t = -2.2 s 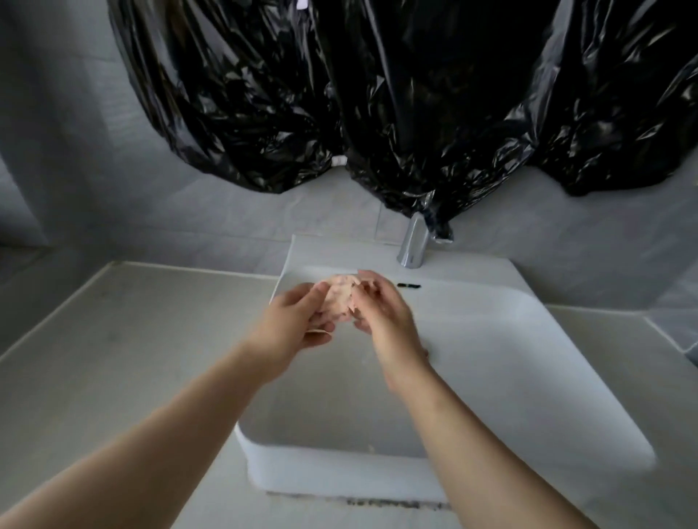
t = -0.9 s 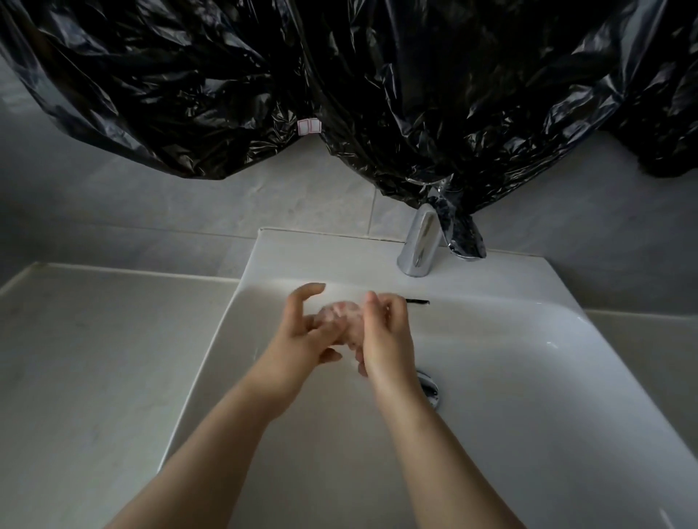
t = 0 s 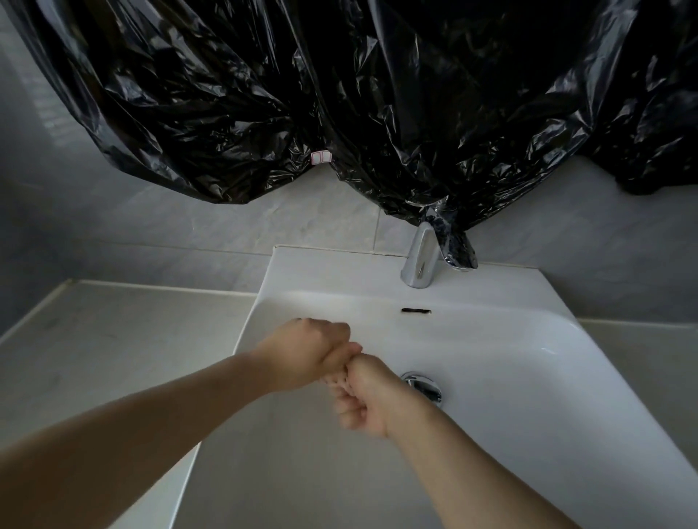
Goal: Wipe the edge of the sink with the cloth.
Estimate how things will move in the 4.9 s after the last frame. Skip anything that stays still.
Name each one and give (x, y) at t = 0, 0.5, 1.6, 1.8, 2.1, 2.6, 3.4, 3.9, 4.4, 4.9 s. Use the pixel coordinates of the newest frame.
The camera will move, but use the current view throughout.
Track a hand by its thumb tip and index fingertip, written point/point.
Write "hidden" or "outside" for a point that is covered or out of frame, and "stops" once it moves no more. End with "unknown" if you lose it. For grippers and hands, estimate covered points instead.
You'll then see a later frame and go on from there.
pink patterned cloth: (340, 380) (334, 339) (329, 268) (291, 270) (364, 273) (373, 278) (347, 282) (332, 284) (412, 311) (449, 290)
left hand: (360, 340)/(333, 348) (325, 304)/(325, 312) (270, 283)/(265, 284) (267, 280)/(267, 287) (269, 279)/(266, 288) (269, 279)/(265, 288) (271, 280)/(266, 289) (288, 276)/(281, 274) (322, 310)/(324, 295) (423, 319)/(402, 275)
right hand: (341, 371)/(339, 375) (349, 306)/(343, 324) (302, 260)/(305, 247) (271, 264)/(274, 245) (336, 263)/(345, 248) (357, 273)/(366, 258) (336, 275)/(344, 266) (332, 281)/(337, 271) (408, 310)/(412, 299) (437, 277)/(438, 251)

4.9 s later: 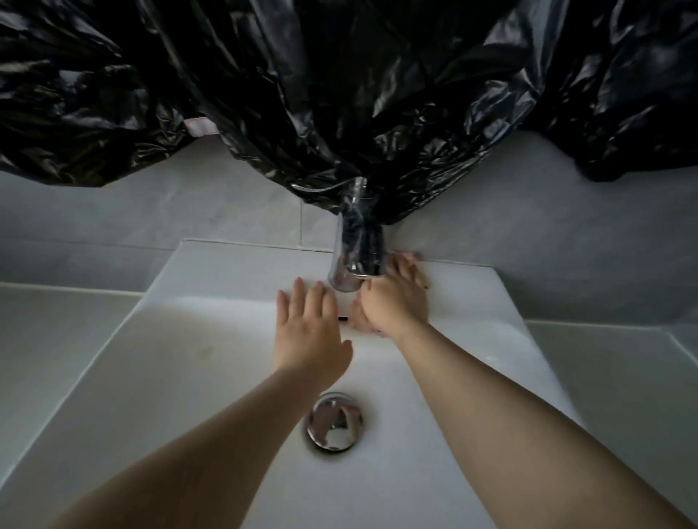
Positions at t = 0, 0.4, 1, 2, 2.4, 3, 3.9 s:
pink patterned cloth: (384, 292) (402, 281) (380, 297) (481, 335) (508, 358) (526, 378) (527, 430)
left hand: (348, 328)/(326, 275) (346, 335)/(333, 277) (336, 337)/(331, 273) (426, 320)/(420, 276) (450, 313)/(420, 289) (491, 328)/(466, 291) (503, 400)/(484, 371)
right hand: (369, 277)/(374, 246) (374, 285)/(378, 260) (360, 300)/(370, 271) (478, 293)/(493, 284) (489, 311)/(491, 315) (534, 335)/(516, 370) (527, 365)/(486, 384)

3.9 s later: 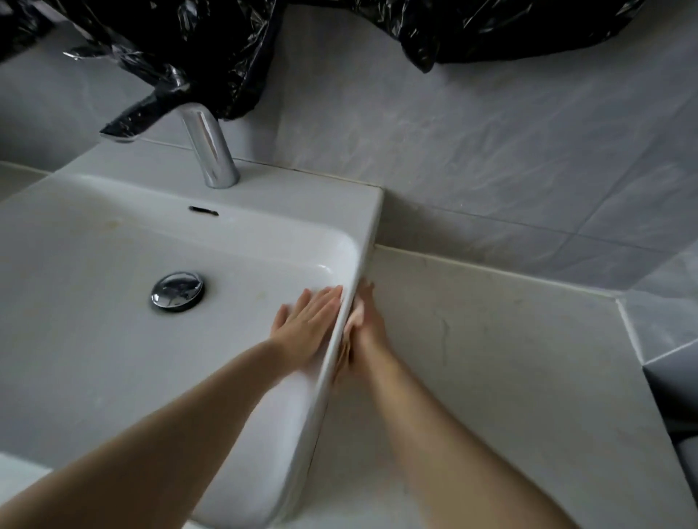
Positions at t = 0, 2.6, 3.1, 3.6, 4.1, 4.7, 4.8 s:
pink patterned cloth: (349, 336) (296, 480) (286, 489) (272, 500) (286, 495) (234, 511) (235, 516)
left hand: (327, 303)/(334, 281) (323, 357)/(332, 334) unknown
right hand: (364, 279)/(328, 292) (314, 375)/(327, 348) unknown

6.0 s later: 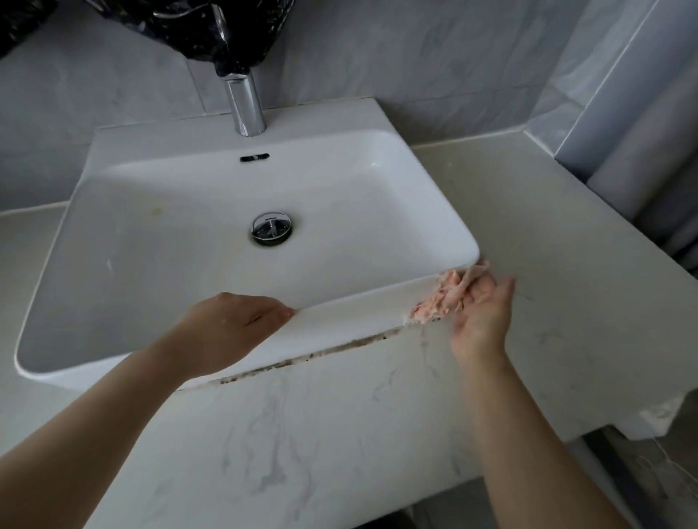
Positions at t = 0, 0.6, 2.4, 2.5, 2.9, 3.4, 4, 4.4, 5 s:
pink patterned cloth: (449, 293) (360, 313) hidden hidden hidden hidden (174, 381) (106, 364) outside
left hand: (289, 302)/(300, 312) (267, 302)/(273, 325) (163, 334)/(178, 345) (165, 336)/(177, 346) (95, 354)/(116, 360) (48, 369)/(83, 358) (26, 368)/(72, 357) outside/(13, 360) outside
right hand: (498, 272)/(462, 269) (377, 276)/(422, 282) unknown

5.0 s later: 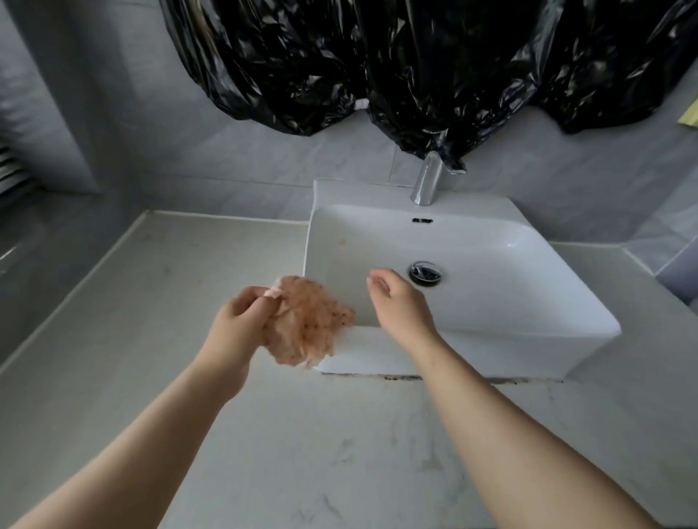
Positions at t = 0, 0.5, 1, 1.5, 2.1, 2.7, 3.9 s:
pink patterned cloth: (304, 322) (321, 337) (304, 377) (296, 367) (299, 329) (302, 296) (304, 290)
left hand: (276, 297)/(283, 304) (290, 317)/(312, 320) (303, 336)/(310, 331) (300, 310)/(310, 317) (311, 270)/(321, 270) (323, 272)/(324, 261) (311, 251)/(325, 244)
right hand: (369, 278)/(363, 280) (385, 308)/(394, 328) (382, 303)/(387, 324) (382, 304)/(386, 325) (331, 307)/(335, 298) (326, 288)/(332, 279) (326, 270)/(326, 263)

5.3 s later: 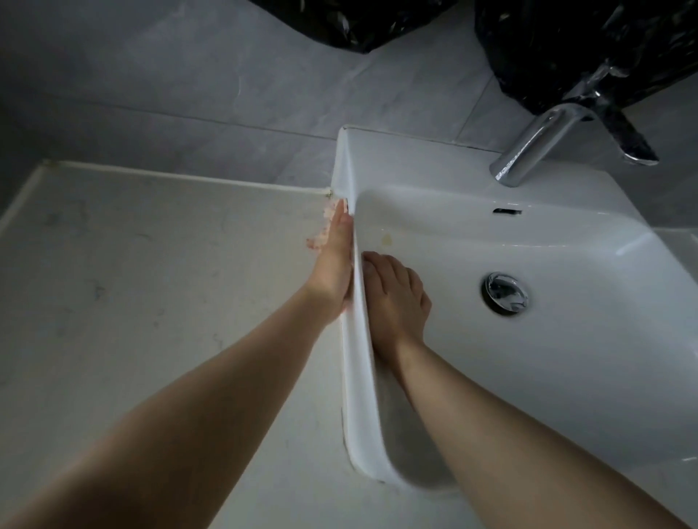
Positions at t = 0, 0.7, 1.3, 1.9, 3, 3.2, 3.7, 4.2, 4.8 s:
pink patterned cloth: (329, 227) (323, 243) (330, 240) (324, 235) (323, 206) (343, 169) (335, 156) (355, 176) (404, 184)
left hand: (351, 218)/(367, 219) (347, 210)/(376, 229) (356, 219)/(376, 223) (346, 217)/(385, 223) (336, 162)/(366, 179) (353, 141)/(374, 150) (364, 168)/(359, 150) (355, 213)/(365, 175) (401, 128)/(416, 145)
right hand: (371, 266)/(363, 252) (373, 268)/(365, 252) (374, 257)/(373, 238) (377, 186)/(370, 163) (376, 189)/(370, 166) (376, 190)/(369, 168) (393, 205)/(383, 162) (403, 219)/(394, 170) (412, 166)/(424, 138)

